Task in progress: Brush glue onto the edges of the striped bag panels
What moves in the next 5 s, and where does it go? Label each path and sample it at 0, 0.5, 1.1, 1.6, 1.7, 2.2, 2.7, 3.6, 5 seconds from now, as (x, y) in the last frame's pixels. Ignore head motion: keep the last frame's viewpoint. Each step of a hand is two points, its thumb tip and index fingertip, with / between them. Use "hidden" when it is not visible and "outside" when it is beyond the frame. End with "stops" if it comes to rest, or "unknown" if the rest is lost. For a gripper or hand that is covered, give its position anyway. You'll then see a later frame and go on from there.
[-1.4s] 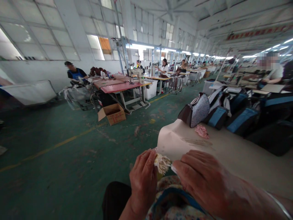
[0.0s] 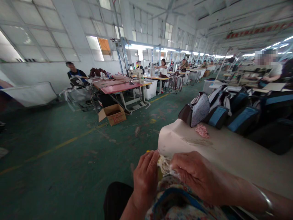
yellow-handled glue brush with white bristles: (162, 163) (160, 162) (162, 164) (162, 164) (161, 164) (161, 165) (160, 161) (158, 159) (160, 157)
thin metal pick: (169, 167) (168, 161) (168, 162) (169, 163) (168, 163) (167, 163) (166, 160) (165, 159) (163, 171)
right hand: (177, 172)/(178, 181) (180, 164)/(179, 174) (175, 164)/(176, 171) (178, 166)/(178, 176) (176, 167)/(178, 176) (172, 165)/(177, 172) (171, 160)/(174, 167) (174, 164)/(171, 168) (174, 172)/(172, 178)

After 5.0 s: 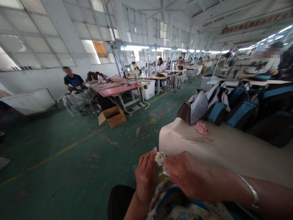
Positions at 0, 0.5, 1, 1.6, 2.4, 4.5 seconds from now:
yellow-handled glue brush with white bristles: (159, 158) (160, 161) (161, 164) (161, 160) (173, 163) (169, 165)
thin metal pick: (163, 173) (166, 159) (165, 162) (167, 165) (156, 144) hidden
left hand: (154, 162)/(157, 151) (153, 163)/(158, 152) (155, 164)/(159, 154) (153, 163)/(158, 152) (166, 165)/(170, 153) (162, 170)/(162, 171)
right hand: (174, 174)/(172, 179) (176, 165)/(173, 169) (174, 167)/(173, 171) (174, 163)/(178, 172) (158, 147)/(160, 150) (157, 158)/(159, 162)

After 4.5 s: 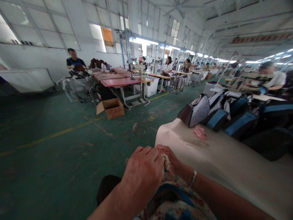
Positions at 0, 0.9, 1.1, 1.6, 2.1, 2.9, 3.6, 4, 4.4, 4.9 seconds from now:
yellow-handled glue brush with white bristles: (166, 161) (174, 154) (172, 155) (162, 157) (151, 159) (150, 158) (152, 155) (148, 153) (150, 156) (148, 154)
thin metal pick: hidden (159, 152) (156, 150) (162, 148) (169, 145) (161, 160) (154, 150) (157, 154) (158, 157) (158, 153)
left hand: (160, 164)/(161, 165) (131, 134)/(130, 136) (133, 140)/(135, 137) (165, 169)/(162, 154) (156, 161)/(154, 152) (157, 159)/(152, 152) (152, 158)/(154, 159) (154, 155)/(153, 151) (153, 157)/(154, 154) (152, 156)/(150, 150)
right hand: (155, 153)/(157, 157) (162, 154)/(164, 159) (160, 154)/(161, 156) (158, 151)/(157, 154) (172, 149)/(169, 152) (167, 165)/(165, 172) (160, 149)/(161, 157) (162, 156)/(164, 162) (161, 156)/(162, 163) (163, 153)/(164, 160)

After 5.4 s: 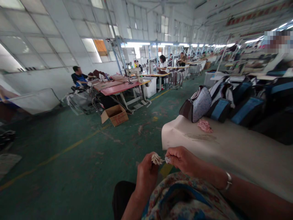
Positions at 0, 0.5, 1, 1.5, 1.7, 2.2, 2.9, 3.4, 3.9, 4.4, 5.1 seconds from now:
yellow-handled glue brush with white bristles: (156, 159) (157, 161) (157, 163) (163, 168) (163, 168) (164, 162) (161, 157) (164, 161) (164, 160) (163, 158) (163, 157)
thin metal pick: (164, 161) (164, 161) (165, 162) (166, 163) (167, 163) (168, 164) (168, 159) (167, 162) (171, 160) stops
left hand: (157, 162)/(158, 158) (160, 163)/(161, 160) (160, 165)/(159, 158) (163, 172)/(168, 172) (163, 173)/(169, 171) (165, 167)/(168, 169) (162, 162)/(165, 159) (167, 165)/(169, 166) (166, 164)/(167, 166) (167, 163)/(167, 164) (166, 161)/(167, 161)
right hand: (168, 159)/(170, 164) (166, 161)/(167, 167) (169, 161)/(171, 167) (172, 168)/(174, 174) (172, 170)/(174, 175) (171, 165)/(175, 169) (172, 158)/(174, 162) (171, 163)/(174, 168) (176, 160)/(179, 165) (173, 160)/(174, 166) (173, 159)/(174, 166)

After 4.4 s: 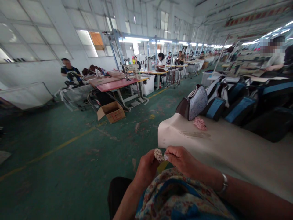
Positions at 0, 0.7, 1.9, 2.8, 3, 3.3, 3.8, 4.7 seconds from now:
thin metal pick: (163, 158) (165, 156) (163, 160) (167, 160) (167, 159) (166, 162) (170, 160) (166, 161)
left hand: (162, 159)/(162, 160) (161, 157)/(162, 157) (162, 159)/(162, 156) (168, 163)/(168, 163) (170, 164)/(169, 163) (169, 165)/(169, 166) (166, 163)/(166, 163) (169, 162)/(166, 165)
right hand: (168, 157)/(168, 162) (168, 155)/(169, 162) (169, 163)/(168, 169) (175, 163)/(173, 167) (174, 162)/(172, 166) (172, 166)/(173, 173) (181, 167)/(177, 170) (173, 165)/(175, 173)

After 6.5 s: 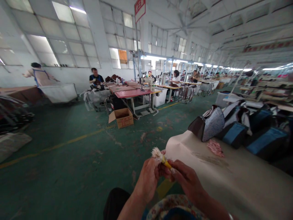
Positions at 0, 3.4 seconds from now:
yellow-handled glue brush with white bristles: (161, 158) (195, 176)
left hand: (159, 158)/(169, 158) (170, 173)/(177, 169)
right hand: (174, 170)/(168, 172) (188, 177)/(187, 184)

